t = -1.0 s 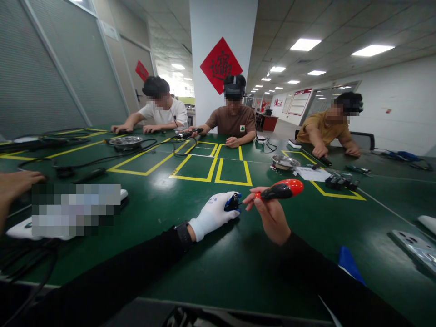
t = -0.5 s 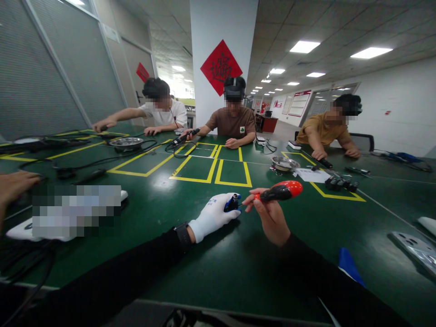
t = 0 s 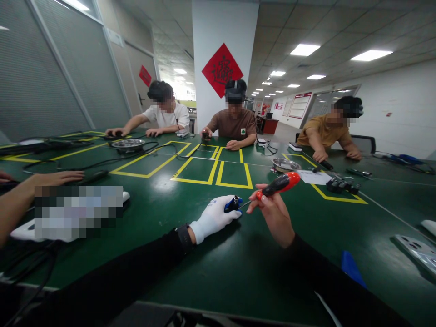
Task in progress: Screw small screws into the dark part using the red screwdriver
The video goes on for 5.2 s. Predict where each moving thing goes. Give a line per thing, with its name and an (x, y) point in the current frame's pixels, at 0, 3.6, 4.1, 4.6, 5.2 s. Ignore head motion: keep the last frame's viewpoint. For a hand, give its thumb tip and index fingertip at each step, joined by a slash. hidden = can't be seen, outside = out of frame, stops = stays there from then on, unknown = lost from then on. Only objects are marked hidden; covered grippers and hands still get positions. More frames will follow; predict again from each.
red and black screwdriver: (274, 188) (244, 213) (244, 213) (244, 213) (247, 207)
left hand: (240, 212)/(239, 206) (236, 209)/(237, 202) (237, 204)/(235, 190) (210, 180)/(218, 174) (236, 209)/(234, 202)

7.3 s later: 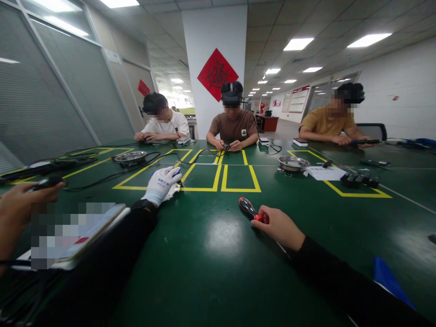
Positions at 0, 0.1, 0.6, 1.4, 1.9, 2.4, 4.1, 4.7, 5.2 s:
red and black screwdriver: (254, 214) (253, 215) (253, 214) (254, 215) (268, 228) (268, 228) (264, 214) (266, 219) (266, 219)
dark part with metal tip: (175, 173) (174, 173) (174, 173) (185, 179) (249, 216) (254, 221) hidden (254, 198) (253, 211)
left hand: (174, 181)/(180, 178) (174, 181)/(180, 178) (174, 182)/(179, 177) (184, 183)/(185, 175) (254, 227)/(252, 212) (257, 232)/(258, 218) unknown
right hand: (253, 222)/(261, 223) (253, 222)/(261, 222) (253, 222)/(261, 223) (252, 219)/(264, 222) (256, 214)/(255, 214) (255, 212)/(266, 217) (259, 207)/(261, 214) (263, 202)/(260, 202) (253, 220)/(256, 212)

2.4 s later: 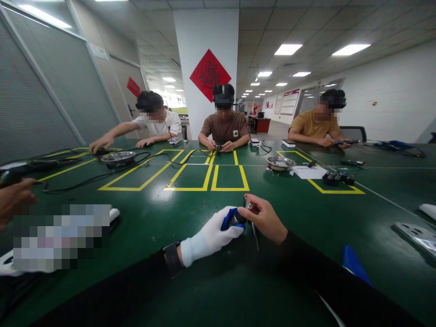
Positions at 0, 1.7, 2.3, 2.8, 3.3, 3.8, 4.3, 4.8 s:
red and black screwdriver: (252, 223) (249, 211) (249, 214) (249, 214) (246, 215) (249, 204) (250, 204) (247, 203)
dark part with metal tip: (239, 217) hidden (241, 196) (240, 208) (235, 216) stops
right hand: (239, 208)/(250, 213) (245, 204)/(247, 210) (247, 199)/(245, 200) (238, 216)/(242, 209) (245, 210)/(240, 201) (251, 212)/(251, 208) stops

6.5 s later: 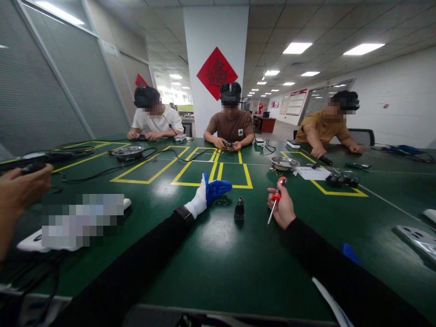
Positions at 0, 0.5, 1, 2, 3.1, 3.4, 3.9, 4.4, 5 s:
red and black screwdriver: (277, 194) (289, 192) (269, 191) (269, 191) (244, 217) stops
left hand: (207, 172)/(228, 184) (196, 171)/(209, 186) unknown
right hand: (278, 184)/(270, 191) (297, 184)/(284, 191) (265, 189)/(263, 188) (268, 188)/(261, 188) (249, 206)/(246, 201) (243, 214)/(238, 214) (242, 215)/(239, 216) (248, 207)/(249, 208) (244, 212)/(245, 214)

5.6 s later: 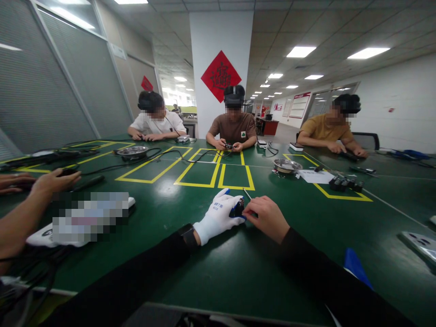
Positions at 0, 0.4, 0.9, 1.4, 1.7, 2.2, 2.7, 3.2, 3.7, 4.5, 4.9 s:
red and black screwdriver: (248, 195) (248, 195) (262, 202) (275, 197) (274, 202) (268, 198) (262, 204) (257, 201) (264, 190) (284, 187) (277, 197)
left hand: (243, 221)/(245, 203) (243, 221)/(244, 202) (217, 185)/(223, 177) (217, 181)/(225, 175) (249, 209)/(243, 190) (249, 218)/(247, 193) (248, 217)/(249, 201) stops
right hand: (246, 214)/(247, 216) (246, 213)/(246, 215) (261, 206)/(260, 201) (265, 191)/(265, 195) (264, 194)/(268, 206) (261, 192)/(263, 205) (265, 193)/(260, 195) (261, 194)/(264, 191) (266, 189)/(263, 186) (273, 193)/(269, 191) (264, 205)/(261, 198)

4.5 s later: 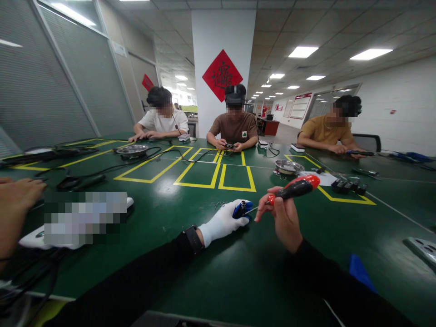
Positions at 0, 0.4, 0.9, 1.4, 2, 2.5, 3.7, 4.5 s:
red and black screwdriver: (290, 191) (282, 200) (282, 200) (277, 194) (292, 204) (278, 197) (283, 202) (284, 199)
right hand: (277, 196)/(272, 193) (267, 208)/(264, 201) (267, 207)/(263, 200) (259, 206)/(263, 196) (263, 201)/(272, 200) (262, 205)/(263, 197) (261, 210)/(256, 208) (262, 208)/(256, 209)

